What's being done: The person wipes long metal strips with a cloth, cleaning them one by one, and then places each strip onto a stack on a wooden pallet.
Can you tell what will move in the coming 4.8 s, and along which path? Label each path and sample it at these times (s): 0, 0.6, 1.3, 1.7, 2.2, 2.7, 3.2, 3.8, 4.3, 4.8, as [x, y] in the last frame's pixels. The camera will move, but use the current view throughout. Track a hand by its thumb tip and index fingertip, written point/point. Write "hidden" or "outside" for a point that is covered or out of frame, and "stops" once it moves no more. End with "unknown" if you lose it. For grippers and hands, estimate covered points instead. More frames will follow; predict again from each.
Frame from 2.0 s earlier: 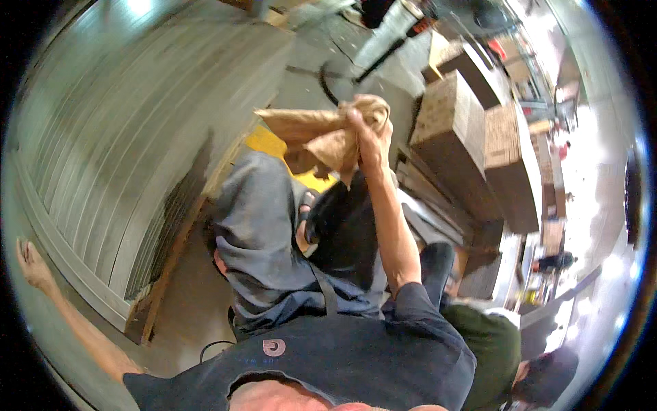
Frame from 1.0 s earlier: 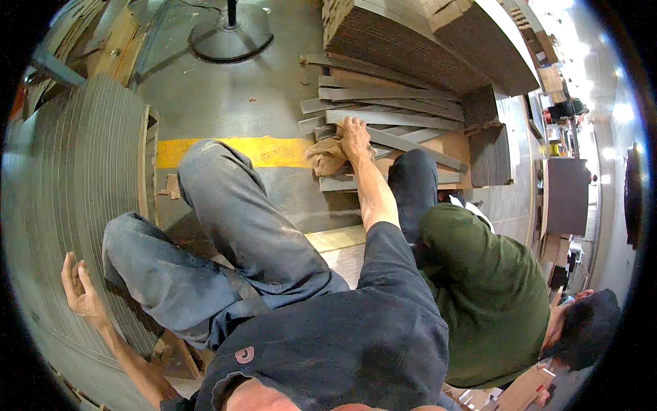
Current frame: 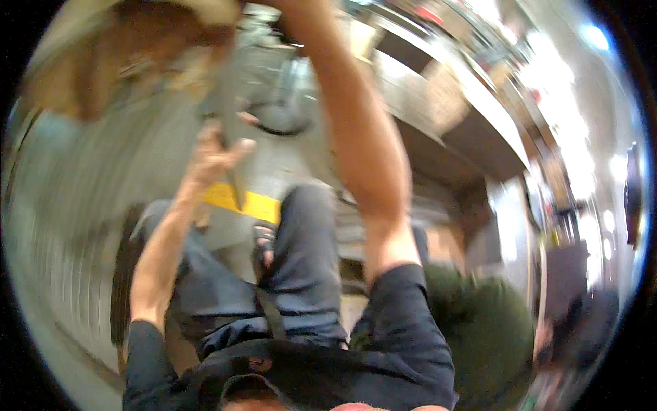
tan cloth: [118, 51] [264, 98] [288, 39] [250, 98] [260, 110] [275, 71] [217, 146] [201, 161] [338, 127] [239, 155]
long gray strip: [229, 108] [235, 112] [262, 134] [249, 154] [224, 127] [258, 145] [217, 138] [176, 184] [179, 199] [218, 184]
left hand: [250, 145]/[252, 123] [234, 172]/[222, 149] [262, 182]/[260, 163] [259, 182]/[265, 184] [235, 163]/[218, 159] [256, 186]/[244, 170] [228, 175]/[214, 170] [95, 250]/[96, 228] [101, 322]/[97, 301] [190, 309]/[187, 311]
right hand: outside [282, 73]/[268, 71] [309, 19]/[302, 13] [272, 73]/[274, 58] [276, 75]/[273, 69] [292, 36]/[287, 34] [205, 128]/[206, 118] [204, 178]/[199, 169] [334, 113]/[335, 107] [256, 127]/[249, 127]

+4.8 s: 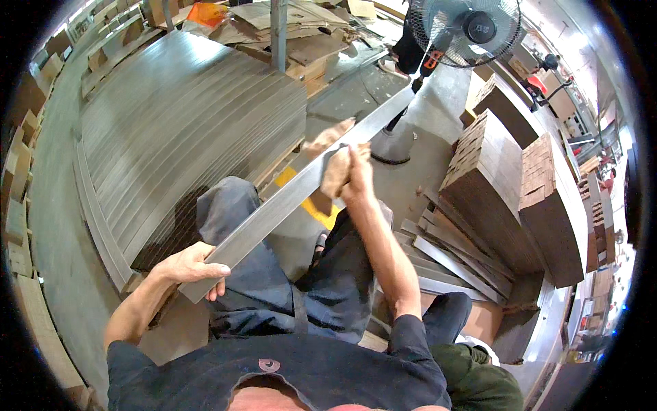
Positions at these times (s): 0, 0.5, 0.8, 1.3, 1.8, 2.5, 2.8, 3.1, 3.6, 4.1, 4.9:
tan cloth: [336, 162] [387, 149] [298, 181] [313, 112] [392, 101] [236, 146] [217, 153] [218, 153] [218, 152] [216, 151] [255, 144]
long gray strip: [308, 180] [321, 185] [288, 65] [305, 123] [256, 208] [41, 192] [59, 173] [66, 173] [70, 177] [72, 180] hidden
left hand: [227, 275]/[223, 276] [218, 296]/[214, 293] [265, 177]/[262, 164] [256, 240]/[252, 220] [201, 307]/[184, 273] [74, 221]/[61, 225] [80, 201]/[78, 208] [84, 196]/[81, 203] [86, 196]/[80, 197] [95, 211]/[85, 200] [72, 217]/[65, 209]
right hand: [360, 142]/[354, 140] [404, 125]/[390, 120] [325, 160]/[321, 150] [355, 72]/[346, 68] [380, 96]/[389, 73] [219, 125]/[224, 124] [205, 148]/[213, 144] [208, 149]/[215, 146] [210, 146]/[216, 144] [207, 146]/[214, 144] [259, 119]/[265, 116]

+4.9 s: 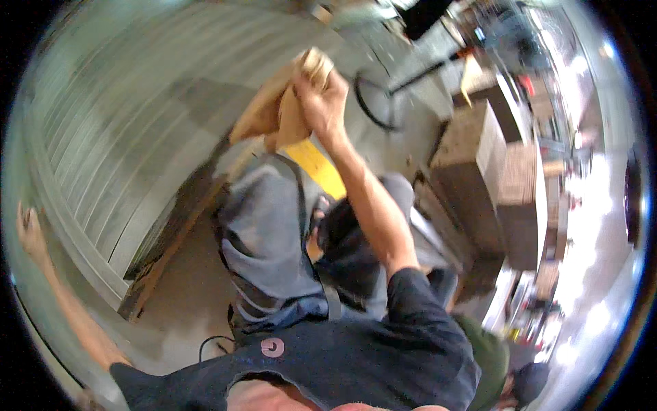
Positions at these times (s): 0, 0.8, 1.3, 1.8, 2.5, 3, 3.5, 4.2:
tan cloth: [287, 103] [387, 207] [409, 189] [393, 135] [476, 37] [346, 37] [294, 147] [405, 131]
long gray strip: hidden hidden hidden [392, 152] [303, 82] [343, 139] [275, 121] [262, 157]
left hand: [30, 212]/[21, 203] [186, 164]/[191, 141] [235, 144]/[240, 120] [399, 168]/[402, 121] [327, 74]/[316, 66] [361, 100]/[359, 71] [263, 127]/[284, 75] [123, 230]/[127, 205]
right hand: [299, 73]/[305, 68] [419, 205]/[423, 194] [422, 172]/[424, 164] [406, 133]/[406, 92] [514, 55]/[515, 42] [337, 43]/[358, 19] [286, 146]/[285, 118] [406, 125]/[408, 111]

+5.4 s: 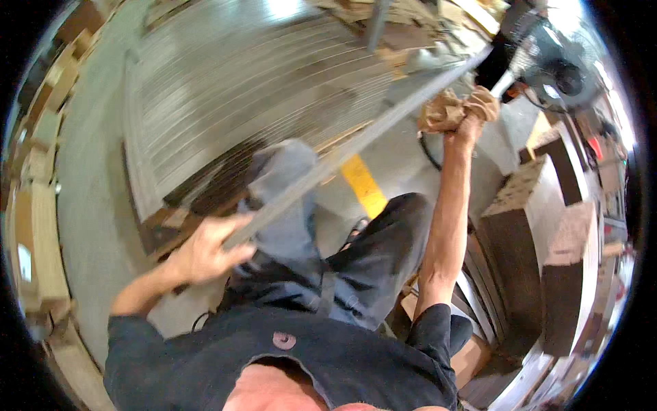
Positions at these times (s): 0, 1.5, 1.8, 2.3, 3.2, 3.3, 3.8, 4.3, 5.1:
tan cloth: [457, 109] [262, 55] [259, 107] [257, 112] [258, 111] [260, 112] [261, 110] [261, 112] [422, 119]
long gray strip: [344, 152] [203, 68] [104, 77] [113, 88] [126, 90] [124, 93] [124, 91] [123, 88] hidden
left hand: [259, 243]/[264, 213] [232, 187]/[196, 148] [133, 126]/[116, 122] [130, 114]/[124, 120] [135, 116]/[129, 117] [133, 124]/[127, 119] [139, 125]/[132, 114] [134, 127]/[124, 117] [279, 135]/[288, 121]
right hand: [477, 104]/[477, 100] [262, 50]/[264, 45] [253, 93]/[262, 79] [258, 97]/[260, 90] [259, 94]/[264, 90] [261, 97]/[266, 92] [260, 96]/[267, 87] [263, 98]/[264, 89] [457, 113]/[463, 105]

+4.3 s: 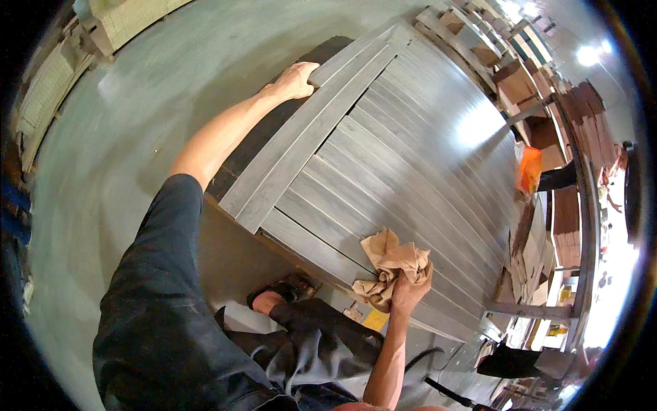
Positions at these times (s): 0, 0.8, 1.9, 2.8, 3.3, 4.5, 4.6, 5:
tan cloth: [392, 266] [432, 389] outside outside outside [421, 397] [435, 407] [402, 390]
long gray strip: hidden hidden hidden outside outside [429, 394] [446, 410] [425, 396]
left hand: [311, 84]/[318, 64] [385, 354]/[400, 355] [381, 378]/[393, 377] outside/[466, 401] [413, 401]/[428, 398] [392, 386]/[416, 388] [411, 395]/[440, 395] [364, 365]/[403, 350]
right hand: [407, 264]/[416, 257] [446, 407]/[454, 406] outside [443, 372]/[460, 357] [431, 373]/[444, 364] [433, 398]/[442, 397] [444, 408]/[457, 408] [395, 375]/[414, 375]

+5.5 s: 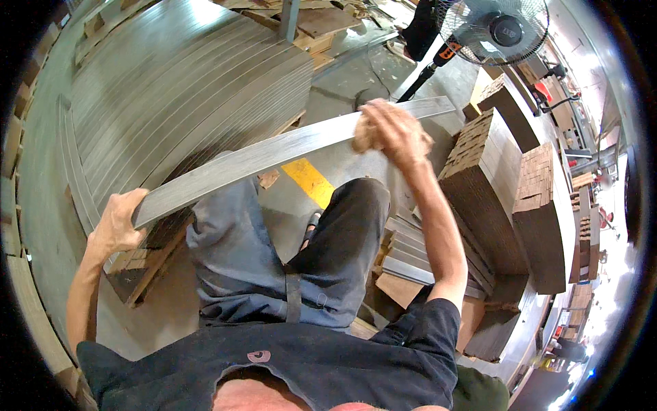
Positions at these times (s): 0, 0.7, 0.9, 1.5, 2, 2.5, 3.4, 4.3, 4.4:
tan cloth: [372, 134] [358, 130] [318, 107] [212, 115] [208, 120] [214, 117] [213, 115] [319, 106] [363, 127]
long gray strip: [287, 147] [60, 144] [34, 250] [76, 206] [85, 192] [86, 174] [84, 168] hidden hidden
left hand: [142, 225]/[150, 197] [124, 283]/[108, 267] [88, 300]/[85, 291] [105, 231]/[105, 236] [124, 226]/[109, 223] [115, 205]/[109, 200] [111, 199]/[107, 194] [93, 235]/[87, 226] [127, 210]/[124, 197]
right hand: [375, 129]/[368, 106] [353, 122]/[356, 107] [315, 98]/[311, 85] [201, 104]/[202, 92] [196, 116]/[199, 101] [201, 112]/[210, 100] [202, 113]/[207, 96] [340, 84]/[346, 76] [396, 111]/[395, 108]

